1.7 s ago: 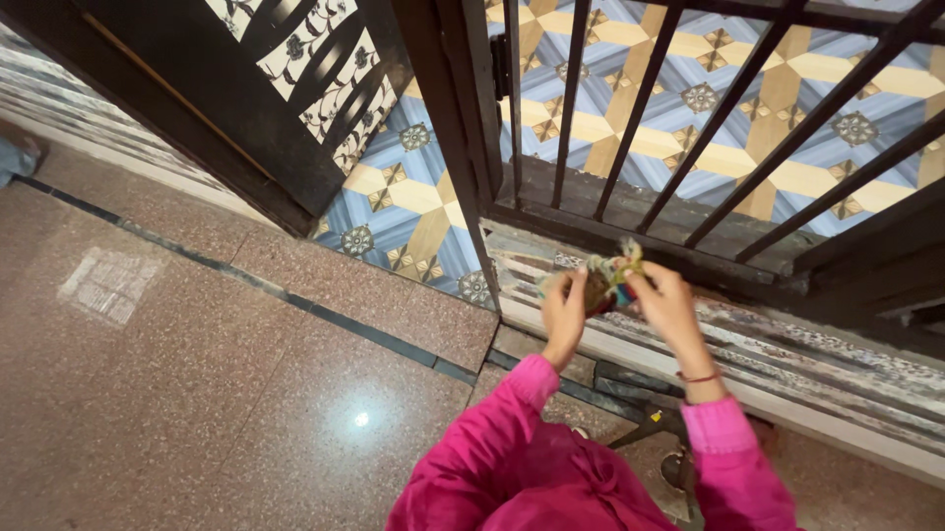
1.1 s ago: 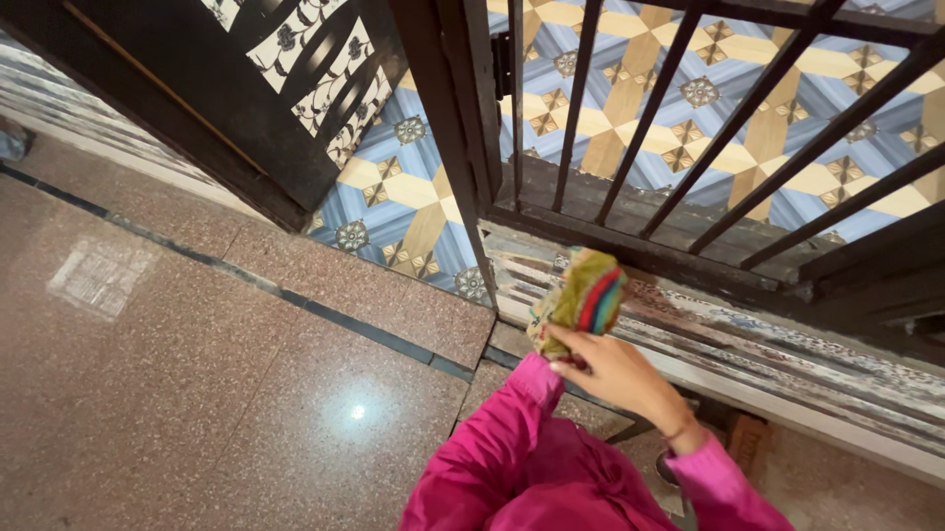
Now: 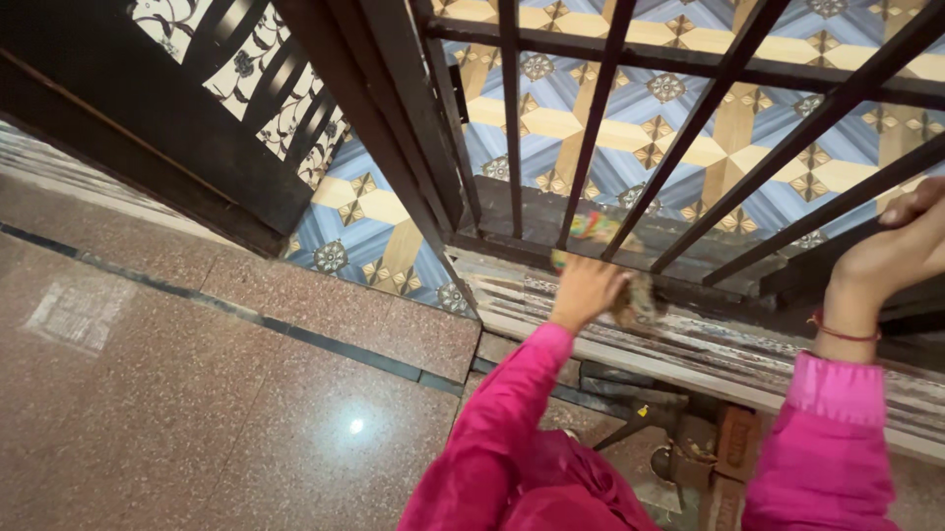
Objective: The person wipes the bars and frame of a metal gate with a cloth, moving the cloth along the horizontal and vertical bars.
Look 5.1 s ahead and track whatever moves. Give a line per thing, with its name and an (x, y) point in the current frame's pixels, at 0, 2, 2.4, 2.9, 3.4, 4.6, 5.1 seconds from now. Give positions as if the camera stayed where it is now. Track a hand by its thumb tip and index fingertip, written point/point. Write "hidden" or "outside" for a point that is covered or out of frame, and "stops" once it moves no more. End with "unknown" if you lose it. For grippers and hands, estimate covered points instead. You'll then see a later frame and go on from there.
multicolored striped cloth: (608, 268) (586, 277) (603, 312) (602, 318) (595, 313) (622, 349) (632, 313)
left hand: (626, 277)/(625, 252) (576, 285)/(579, 270) (591, 271)/(605, 276) (551, 268)/(607, 291) (535, 282)/(583, 292) (566, 312)/(547, 259) (553, 272)/(567, 253)
right hand: outside/(910, 211) (840, 228)/(861, 225) (609, 334)/(621, 285) (689, 284)/(624, 285) (657, 312)/(648, 305) (693, 341)/(696, 322) (687, 331)/(701, 286)

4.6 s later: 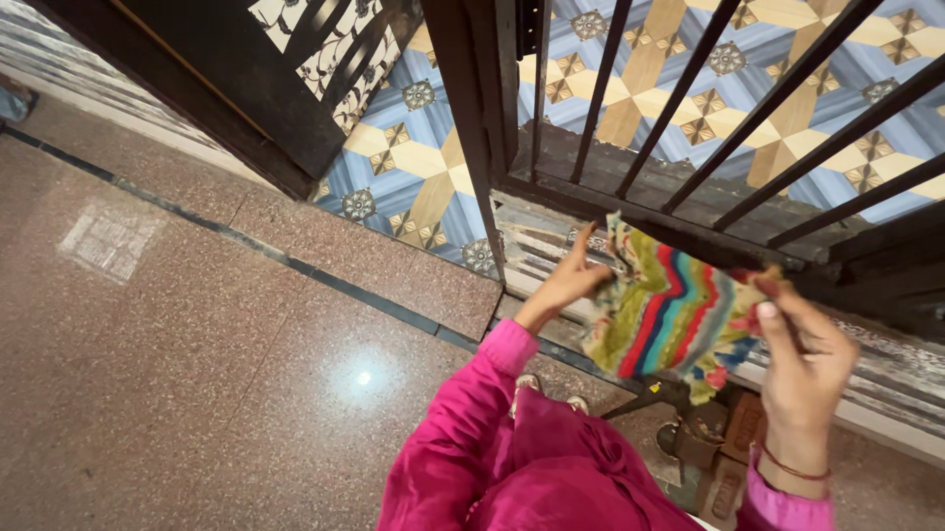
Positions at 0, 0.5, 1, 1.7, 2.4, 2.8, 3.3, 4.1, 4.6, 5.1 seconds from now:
multicolored striped cloth: (672, 313) (695, 273) (693, 250) (690, 279) (643, 291) (668, 309) (672, 220) (638, 212) (662, 216) (747, 247)
left hand: (612, 273)/(595, 219) (617, 223)/(632, 206) (607, 212)/(603, 187) (627, 294)/(665, 249) (650, 334)/(676, 312) (638, 360)/(666, 328) (571, 260)/(582, 199) (575, 272)/(585, 198) (561, 274)/(584, 201) (563, 276)/(580, 201)
right hand: (758, 307)/(764, 287) (751, 297)/(773, 251) (785, 257)/(786, 248) (753, 258)/(754, 257) (706, 312)/(660, 280) (716, 322)/(693, 304) (635, 234)/(658, 211) (618, 244)/(631, 213) (625, 230)/(639, 221) (703, 273)/(730, 238)

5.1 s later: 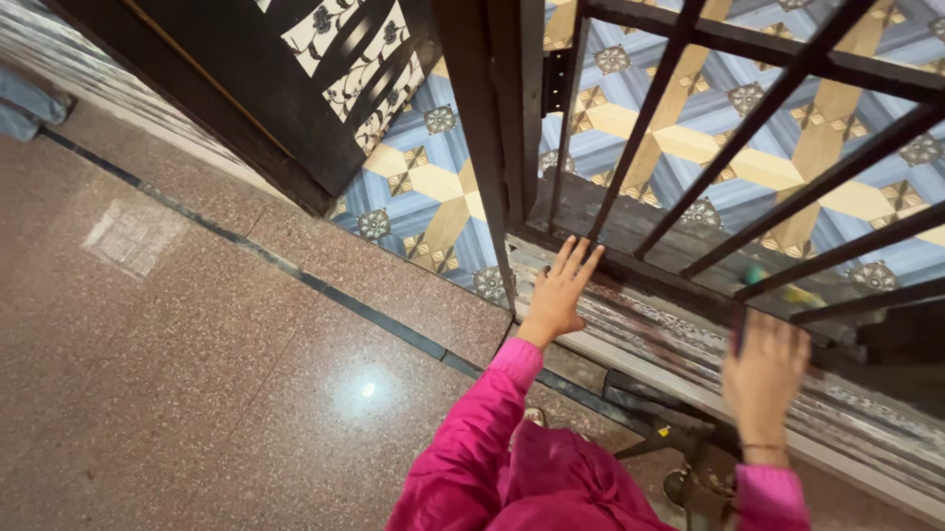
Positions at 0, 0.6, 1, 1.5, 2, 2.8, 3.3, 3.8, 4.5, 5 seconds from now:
multicolored striped cloth: (768, 307) (648, 276) (724, 294) (614, 249) (621, 242) (680, 265) (761, 316) (662, 289) (842, 344) (822, 328)
left hand: (578, 318)/(600, 246) (577, 314)/(600, 246) (573, 313)/(593, 247) (546, 288)/(540, 223) (540, 284)/(546, 223) (531, 275)/(541, 223) (532, 275)/(540, 219) (543, 285)/(539, 224) (619, 309)/(656, 261) (620, 320)/(649, 262)
right hand: (722, 328)/(751, 295) (632, 305)/(647, 263) (691, 304)/(704, 308) (595, 291)/(602, 248) (586, 271)/(598, 248) (643, 279)/(669, 253) (726, 332)/(747, 311) (637, 314)/(649, 281) (781, 364)/(838, 343) (773, 331)/(819, 328)

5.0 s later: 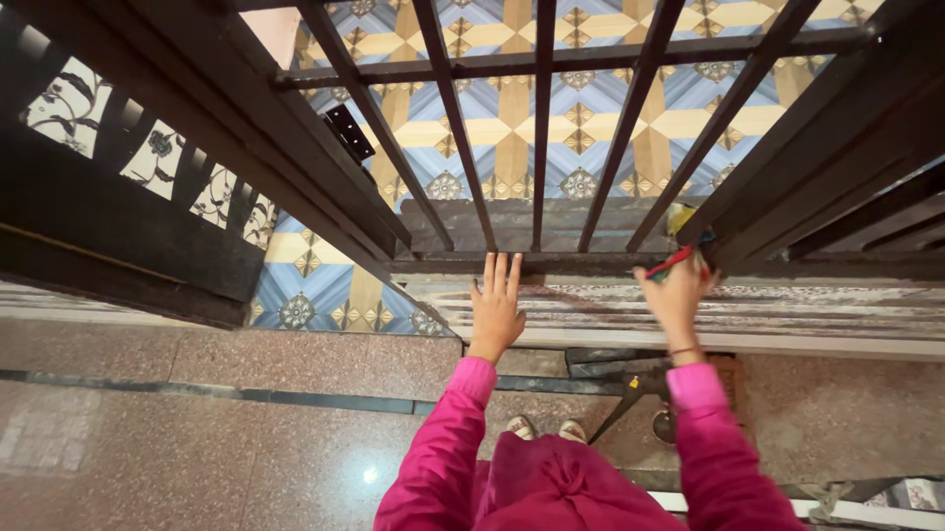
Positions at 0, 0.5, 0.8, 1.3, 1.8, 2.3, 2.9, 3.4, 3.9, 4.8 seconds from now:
multicolored striped cloth: (679, 248) (685, 258) (746, 185) (679, 256) (803, 108) (693, 233) (717, 209) (811, 117) (688, 271) (686, 246)
right hand: (645, 266)/(678, 249) (668, 265)/(676, 252) (724, 214)/(716, 211) (646, 266)/(659, 255) (727, 149)/(739, 149) (674, 248)/(678, 240) (668, 231)/(678, 240) (790, 138)/(805, 109) (667, 284)/(669, 276) (660, 267)/(670, 248)

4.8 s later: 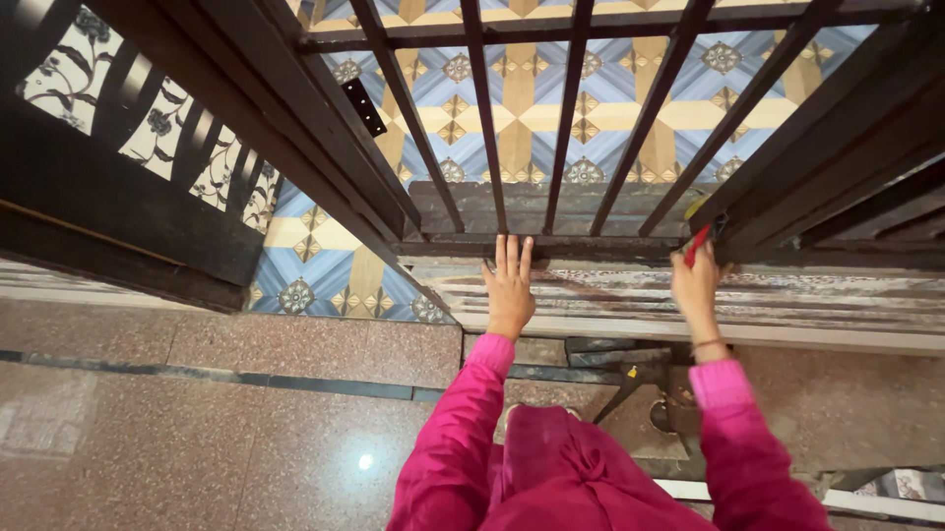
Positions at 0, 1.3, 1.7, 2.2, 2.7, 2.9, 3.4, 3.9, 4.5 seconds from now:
multicolored striped cloth: (700, 235) (635, 247) (613, 202) (600, 236) (564, 232) (564, 236) (557, 241) (517, 222) (516, 231)
left hand: (523, 287)/(527, 238) (524, 294)/(530, 235) (532, 303)/(531, 234) (543, 323)/(530, 240) (537, 324)/(528, 237) (537, 323)/(529, 238) (499, 307)/(484, 232) (489, 307)/(481, 235) (504, 308)/(481, 238)
right hand: (673, 255)/(683, 236) (606, 265)/(626, 236) (595, 232)/(604, 203) (572, 271)/(592, 244) (555, 277)/(548, 233) (550, 282)/(547, 238) (547, 275)/(549, 235) (500, 256)/(498, 214) (489, 259)/(482, 217)

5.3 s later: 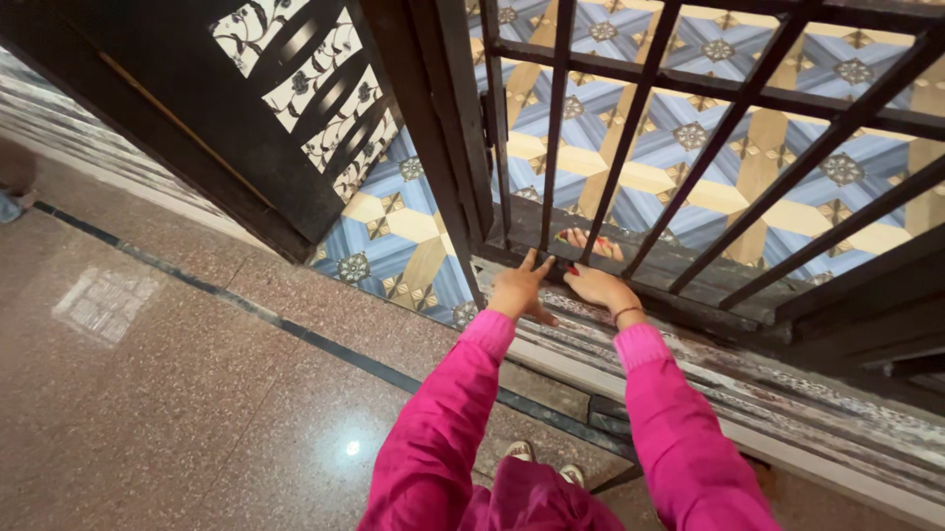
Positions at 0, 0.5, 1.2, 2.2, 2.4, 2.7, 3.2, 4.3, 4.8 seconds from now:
multicolored striped cloth: (588, 252) (613, 281) (600, 384) (564, 237) (565, 234) (563, 245) (560, 246) (476, 240) (490, 247)
left hand: (550, 331)/(550, 257) (546, 334)/(550, 253) (574, 335)/(557, 272) (518, 219)/(511, 203) (518, 221)/(516, 209) (520, 223)/(517, 209) (511, 232)/(513, 222) (498, 258)/(489, 249) (519, 265)/(502, 241)
right hand: (563, 277)/(570, 249) (606, 314)/(615, 268) (594, 374)/(591, 365) (531, 266)/(538, 235) (527, 257)/(533, 218) (532, 285)/(533, 241) (534, 286)/(534, 243) (619, 298)/(623, 274) (598, 300)/(623, 254)

